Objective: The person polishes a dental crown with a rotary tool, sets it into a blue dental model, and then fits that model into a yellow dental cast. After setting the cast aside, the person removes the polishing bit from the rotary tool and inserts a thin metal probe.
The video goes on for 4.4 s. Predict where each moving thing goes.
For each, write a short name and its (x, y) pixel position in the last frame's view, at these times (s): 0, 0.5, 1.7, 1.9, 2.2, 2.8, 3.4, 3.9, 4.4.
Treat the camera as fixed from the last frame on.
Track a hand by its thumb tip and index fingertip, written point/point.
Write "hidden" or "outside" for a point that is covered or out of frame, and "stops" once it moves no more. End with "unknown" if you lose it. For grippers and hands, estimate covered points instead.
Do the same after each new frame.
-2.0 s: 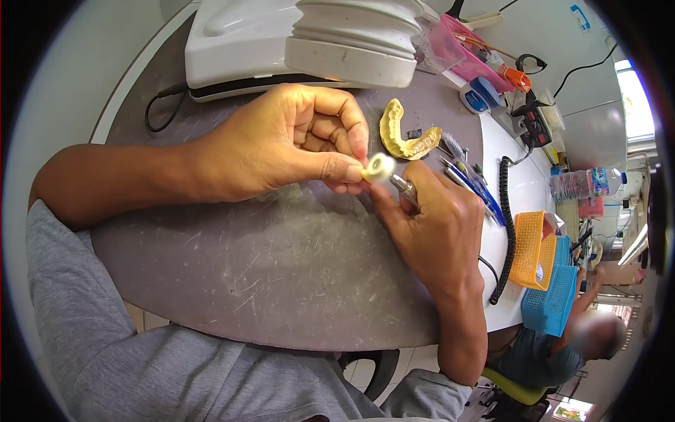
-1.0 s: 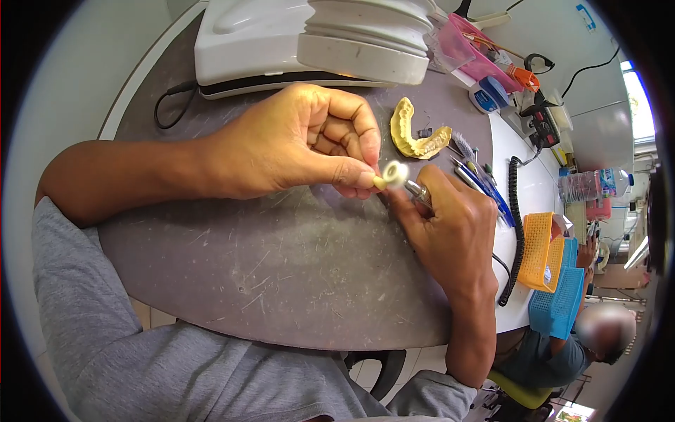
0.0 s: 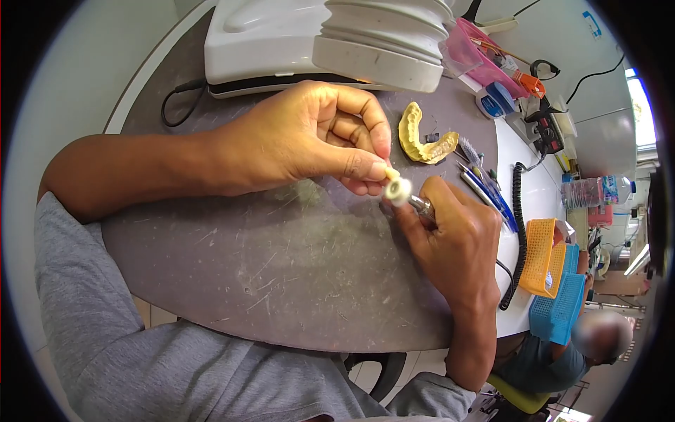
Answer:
right hand: (396, 211)/(429, 209) (394, 203)/(428, 206) (396, 200)/(430, 202) (393, 201)/(428, 203) (397, 200)/(430, 205) (397, 201)/(430, 204) (406, 192)/(437, 199) (401, 195)/(432, 199) (411, 207)/(436, 206)

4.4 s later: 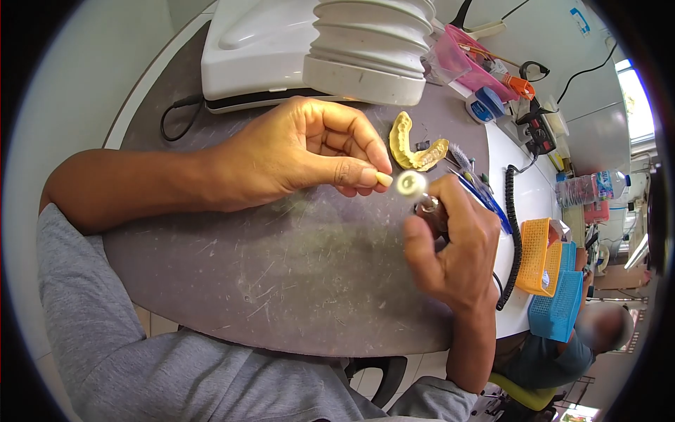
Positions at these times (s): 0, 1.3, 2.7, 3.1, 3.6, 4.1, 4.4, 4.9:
small ivory dental crown: (384, 179) (381, 181) (381, 177) (371, 178) (374, 172) (360, 170) (354, 169) (363, 177)
black rotary tool with polishing wheel: (442, 225) (435, 217) (435, 213) (427, 215) (432, 215) (426, 213) (425, 214) (443, 212)
left hand: (381, 181)/(386, 171) (376, 185)/(376, 174) (378, 179)/(377, 169) (374, 175)/(368, 161) (373, 173)/(364, 157) (367, 171)/(359, 155) (364, 171)/(356, 152) (367, 180)/(355, 159)
right hand: (402, 213)/(426, 212) (402, 206)/(419, 202) (403, 202)/(420, 199) (399, 204)/(418, 198) (408, 204)/(427, 204) (404, 207)/(422, 205) (402, 209)/(421, 204) (424, 196)/(435, 192)

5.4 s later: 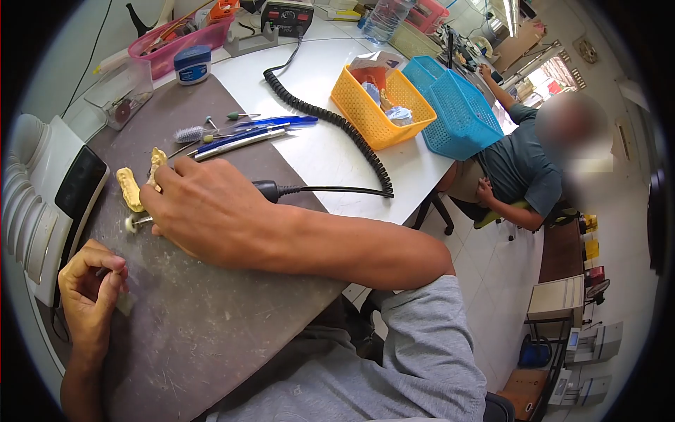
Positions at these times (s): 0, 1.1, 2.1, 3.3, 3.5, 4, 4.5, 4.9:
blue-gray dental model: hidden hidden hidden hidden hidden hidden (437, 88) (451, 81)
tall blue plastic basket: (460, 116) (460, 116) (457, 116) (421, 116) stops
right hand: (162, 227)/(166, 195) (404, 148)/(410, 151) (467, 135)/(513, 142) (480, 85)/(473, 80) (435, 95)/(429, 87) (422, 106)/(419, 96) (427, 100)/(430, 88) (444, 83)/(448, 73)

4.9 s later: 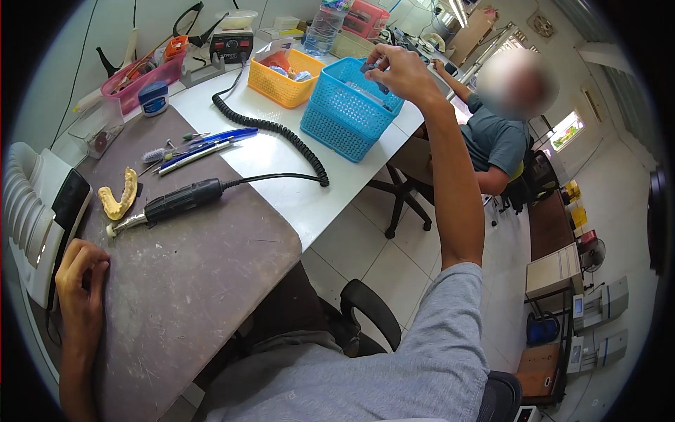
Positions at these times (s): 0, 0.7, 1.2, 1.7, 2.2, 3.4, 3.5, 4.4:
blue-gray dental model: (374, 72) (122, 239) (116, 280) (117, 275) (123, 277) (92, 247) (94, 247) (87, 240)
left hand: (100, 262)/(98, 262) (92, 259)/(91, 254) (95, 267)/(94, 257) (97, 260)/(92, 247) (91, 250)/(88, 251) (78, 244)/(92, 226) (77, 245)/(91, 225) (84, 252)/(85, 228)
right hand: (367, 75)/(371, 65) (135, 234)/(127, 222) (125, 275)/(124, 267) (115, 276)/(114, 246) (137, 292)/(133, 260) (97, 234)/(83, 231) (96, 234)/(83, 230) (96, 230)/(105, 233)

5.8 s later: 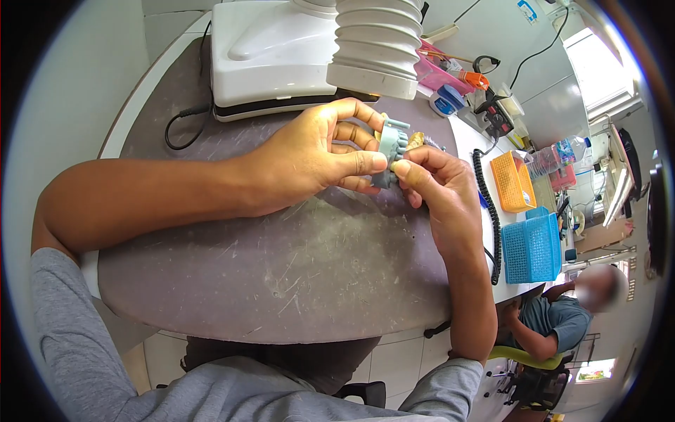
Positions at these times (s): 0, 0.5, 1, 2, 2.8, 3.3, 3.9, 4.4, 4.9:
small ivory dental crown: (394, 166) (397, 162) (395, 163) (393, 162) (370, 155) stops
black rotary tool with polishing wheel: (401, 179) (401, 179) (401, 179) (401, 179) (441, 170) (432, 204) (430, 202) stops
blue-gray dental model: (391, 151) (391, 151) (391, 149) (398, 157) (358, 145) (362, 143) stops
left hand: (386, 160)/(385, 136) (390, 153)/(389, 133) (388, 155)/(385, 131) (395, 154)/(407, 145) (374, 153)/(376, 122) (376, 156)/(378, 124) (376, 157)/(377, 123) (373, 153)/(379, 121) (378, 152)/(385, 120)
right hand: (396, 166)/(392, 169) (406, 159)/(394, 168) (398, 164)/(394, 166) (422, 151)/(420, 133) (429, 150)/(434, 145) (373, 188)/(425, 194) (367, 188)/(411, 190) (372, 183)/(419, 188) (366, 189)/(409, 187)

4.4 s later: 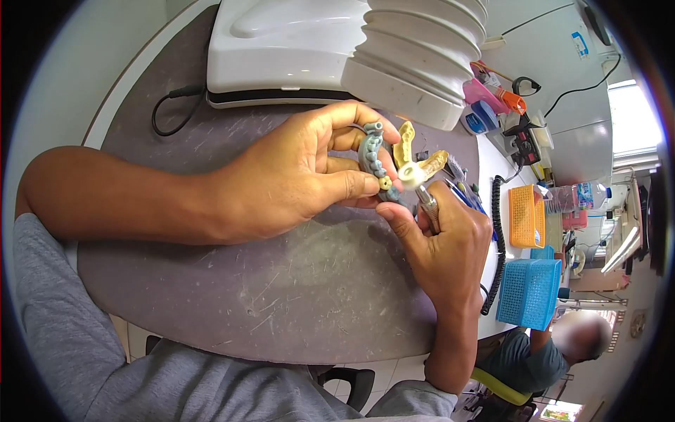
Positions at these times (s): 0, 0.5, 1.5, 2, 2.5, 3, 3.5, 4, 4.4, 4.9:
small ivory dental crown: (385, 184) (386, 186) (396, 186) stops
black rotary tool with polishing wheel: (438, 223) (434, 228) (438, 229) (440, 230) (444, 231) (452, 224) (444, 232) stops
blue-gray dental model: (373, 165) (375, 163) (395, 184) stops
left hand: (386, 183)/(401, 139) (391, 186)/(409, 140) (402, 178)/(423, 161) (400, 179)/(421, 167) (400, 179)/(413, 163) (401, 181)/(413, 163) (403, 185)/(418, 166) (403, 185)/(418, 164) (403, 180)/(418, 160) (407, 180)/(424, 157)
right hand: (377, 210)/(430, 224) (369, 216)/(419, 221) (363, 235)/(423, 230) (361, 237)/(422, 226) (366, 233)/(428, 228) (372, 227)/(427, 207) (367, 236)/(428, 229) (367, 230)/(427, 226) stops

